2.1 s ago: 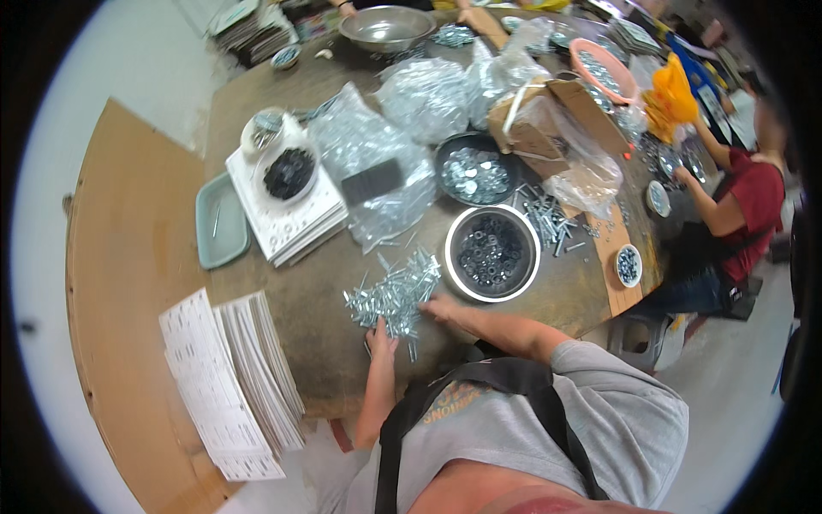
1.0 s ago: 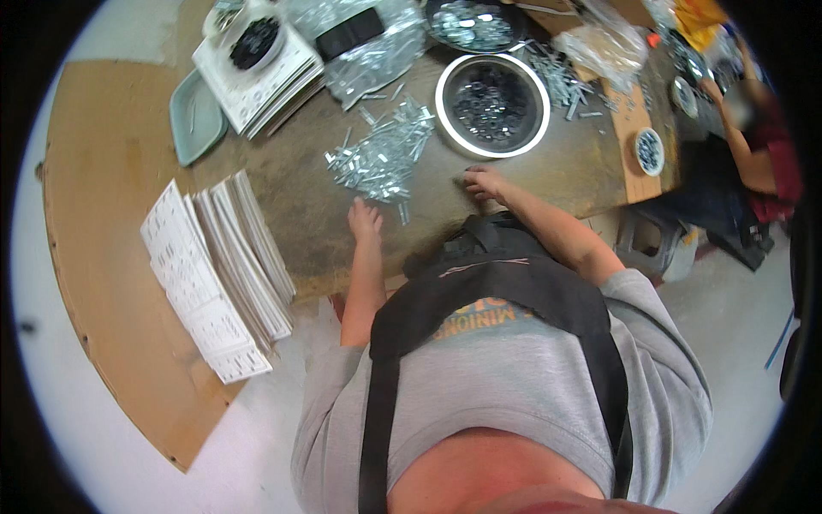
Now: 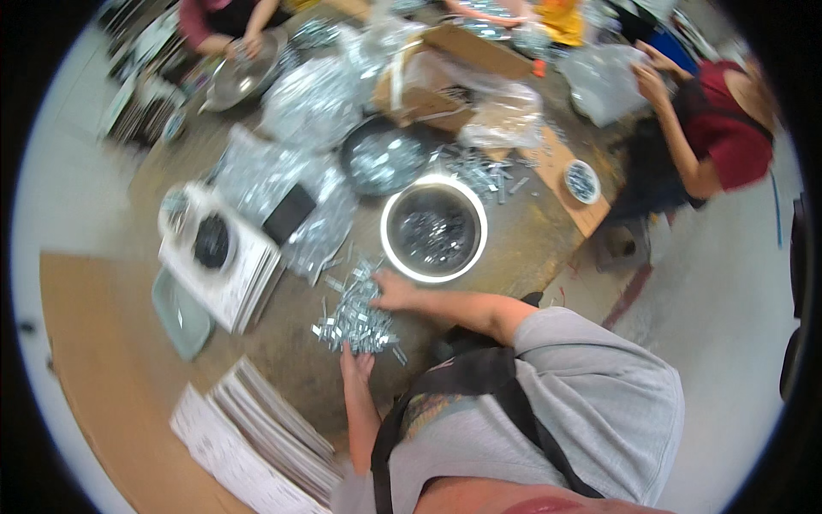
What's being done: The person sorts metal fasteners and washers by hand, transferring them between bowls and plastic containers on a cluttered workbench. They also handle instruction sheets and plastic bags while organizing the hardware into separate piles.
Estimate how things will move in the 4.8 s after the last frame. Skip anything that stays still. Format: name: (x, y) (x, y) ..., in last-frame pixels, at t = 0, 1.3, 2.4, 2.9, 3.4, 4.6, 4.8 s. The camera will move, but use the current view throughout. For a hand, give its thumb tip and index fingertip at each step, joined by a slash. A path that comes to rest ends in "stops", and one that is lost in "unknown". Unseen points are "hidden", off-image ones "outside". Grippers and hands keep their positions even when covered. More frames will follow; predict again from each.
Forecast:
left hand: (343, 340)/(354, 342) (351, 332)/(360, 325) (274, 463)/(267, 441) (352, 352)/(350, 350) (355, 345)/(354, 342) (332, 351)/(339, 354) (339, 345)/(346, 339)
right hand: (372, 305)/(374, 274) (410, 295)/(411, 269) (419, 306)/(419, 285) (346, 226)/(355, 210) (358, 275)/(360, 273) (424, 318)/(424, 316) (431, 321)/(434, 318)

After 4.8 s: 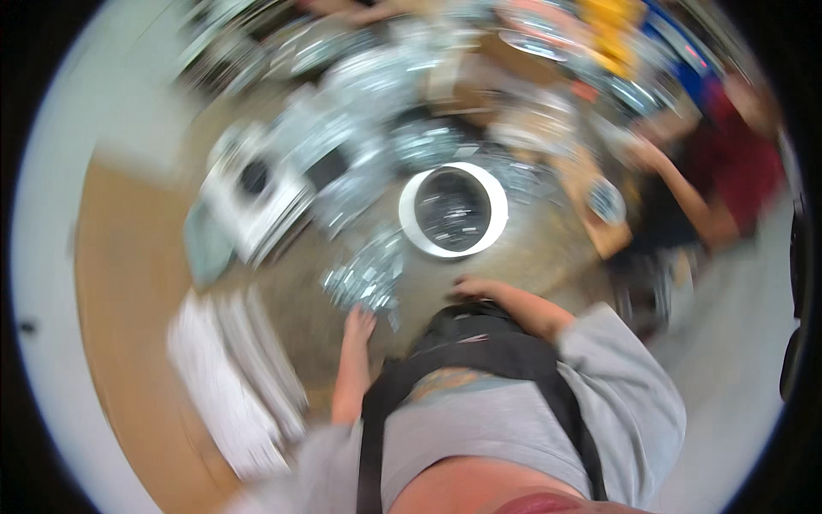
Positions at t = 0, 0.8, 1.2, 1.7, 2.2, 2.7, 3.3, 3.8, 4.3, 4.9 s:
printed instruction sheet: (218, 383) (206, 383) (320, 234) (533, 170) (537, 171) (536, 166) (543, 168) (537, 168) (530, 174) (527, 178)
left hand: (359, 301)/(366, 299) (276, 403)/(274, 395) (286, 317)/(318, 290) (532, 203)/(523, 189) (551, 212)/(543, 196) (551, 214)/(542, 192) (556, 220)/(544, 196) (553, 219)/(540, 195) (546, 224)/(536, 202) (545, 227)/(536, 210)
right hand: (449, 296)/(452, 295) (286, 388)/(280, 366) (436, 235)/(423, 212) (595, 223)/(591, 206) (563, 245)/(566, 206) (573, 220)/(575, 184) (581, 213)/(577, 190) (581, 215)/(581, 184) (569, 217)/(565, 184) (559, 224)/(558, 186)

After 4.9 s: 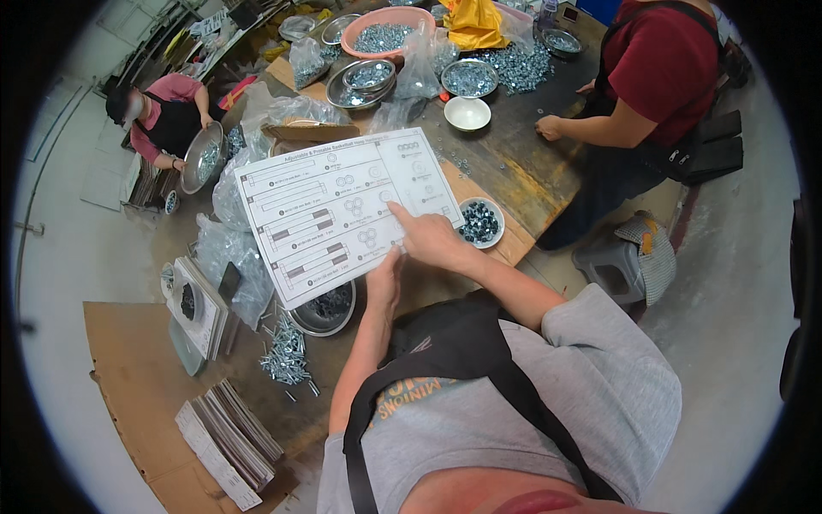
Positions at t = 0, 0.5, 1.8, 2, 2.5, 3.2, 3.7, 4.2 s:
printed instruction sheet: (349, 211) (353, 213) (336, 219) (336, 220) (337, 216) (342, 215) (339, 237) (207, 333)
left hand: (395, 248)/(386, 234) (392, 252)/(383, 237) (375, 255)/(367, 236) (374, 255)/(366, 235) (375, 255)/(367, 236) (376, 260)/(369, 241) (362, 275)/(354, 258) (242, 372)/(240, 353)
right hand: (410, 239)/(395, 204) (406, 236)/(393, 204) (401, 250)/(383, 220) (400, 252)/(382, 222) (404, 247)/(386, 214) (413, 223)/(394, 190) (418, 187)/(407, 165) (253, 303)/(250, 298)

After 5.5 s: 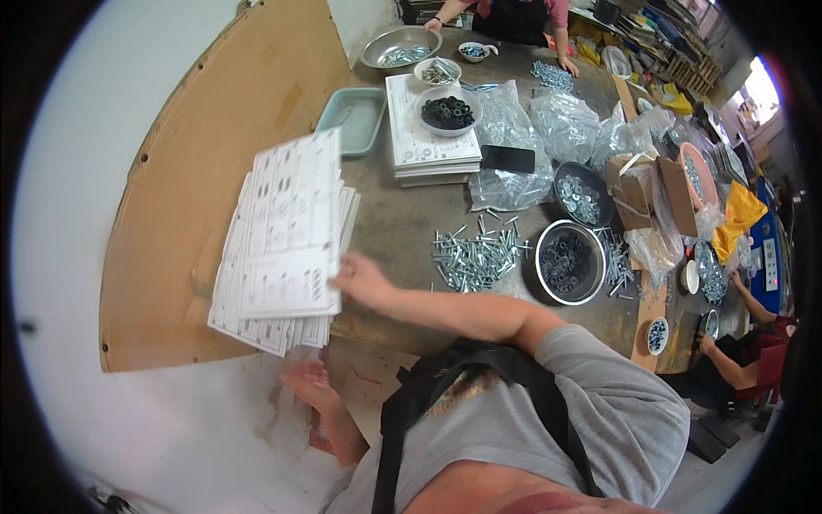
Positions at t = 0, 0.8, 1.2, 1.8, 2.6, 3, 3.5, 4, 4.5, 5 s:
printed instruction sheet: (293, 229) (267, 248) stops
large steel bowl: (401, 49) (401, 49) (426, 32) (460, 67) (398, 321) (394, 319) stops
black smartphone: (507, 159) (507, 159) (507, 159) (507, 159) (507, 159) (494, 157) (508, 174) (405, 142) (409, 146) (412, 150)
left hand: (286, 371)/(300, 359) (383, 68)/(378, 83) (378, 20)/(376, 23) (396, 67)/(375, 51) (362, 374)/(345, 356) (358, 364)/(351, 359) (366, 370)/(365, 369) (361, 368)/(359, 366) (435, 397)/(435, 394) (461, 264)/(440, 264)
right hand: (338, 282)/(340, 266) (508, 87)/(505, 94) (479, 14)/(475, 19) (549, 75)/(548, 59) (452, 325)/(447, 300) (510, 177)/(508, 149) (523, 196)/(524, 163) (419, 158)/(421, 134) (513, 253)/(518, 235) (490, 250)/(503, 240)

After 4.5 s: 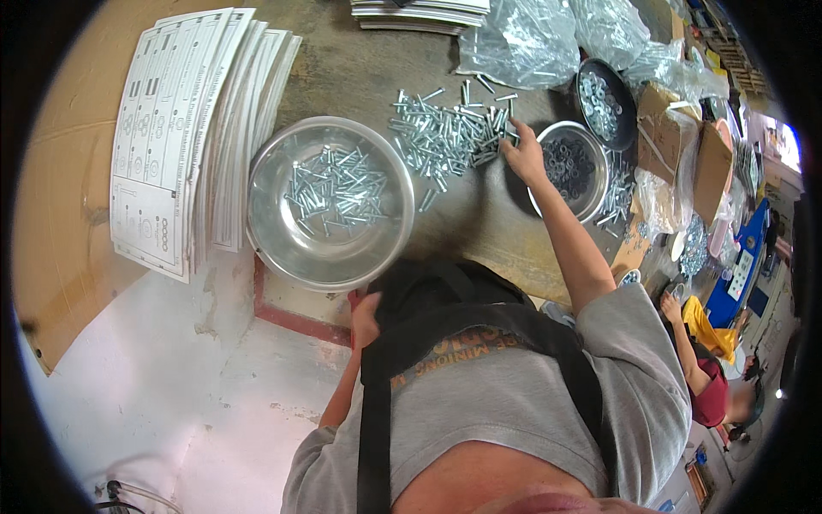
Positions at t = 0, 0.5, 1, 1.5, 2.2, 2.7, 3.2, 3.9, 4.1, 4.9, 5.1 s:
pile of silver bolts: (450, 135) (445, 131) (452, 148) (452, 147) (452, 147) (446, 107) (465, 159) (447, 152) (440, 150) (429, 133) (415, 97)
left hand: (378, 296)/(378, 289) (428, 136)/(400, 132) (441, 134)/(437, 130) (317, 184)/(319, 184) (414, 102)/(393, 96) (435, 104)/(443, 110) (315, 167)/(314, 161) (429, 171)/(429, 174) (435, 152)/(443, 155) (366, 95)/(347, 86) (400, 96)/(394, 92)
right hand: (500, 139)/(511, 117) (471, 126)/(489, 116) (460, 123)/(457, 123) (337, 175)/(342, 164) (495, 96)/(506, 98) (443, 109)/(446, 107) (354, 175)/(354, 149) (453, 162)/(464, 153) (444, 155)/(447, 150) (439, 91)/(460, 70) (425, 91)/(435, 78)

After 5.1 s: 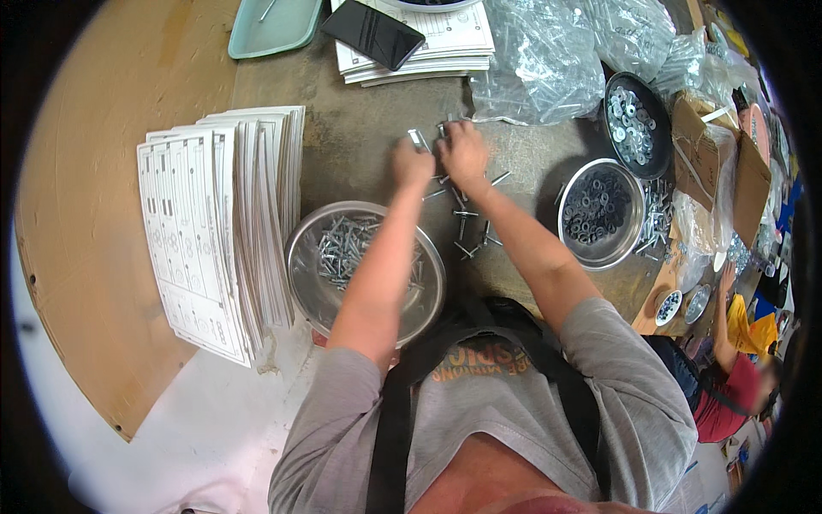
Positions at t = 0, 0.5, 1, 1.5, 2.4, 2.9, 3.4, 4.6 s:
large steel bowl: (363, 275) (363, 275) (363, 275) (363, 275) (363, 275) (363, 275) (363, 275) (375, 210)
pile of silver bolts: (437, 148) (378, 201) (456, 188) (456, 185) (481, 236) (486, 225) (482, 239) (384, 214)
left hand: (421, 148)/(415, 142) (384, 207)/(383, 191) (439, 189)/(429, 168) (462, 190)/(456, 179) (494, 275)/(465, 243) (490, 239)/(476, 220) (480, 240)/(474, 222) (366, 286)/(371, 281)
right hand: (445, 141)/(453, 124) (401, 205)/(391, 186) (464, 181)/(469, 164) (461, 186)/(462, 182) (483, 163)/(486, 153) (485, 227)/(495, 215) (483, 228)/(481, 222) (405, 243)/(398, 225)

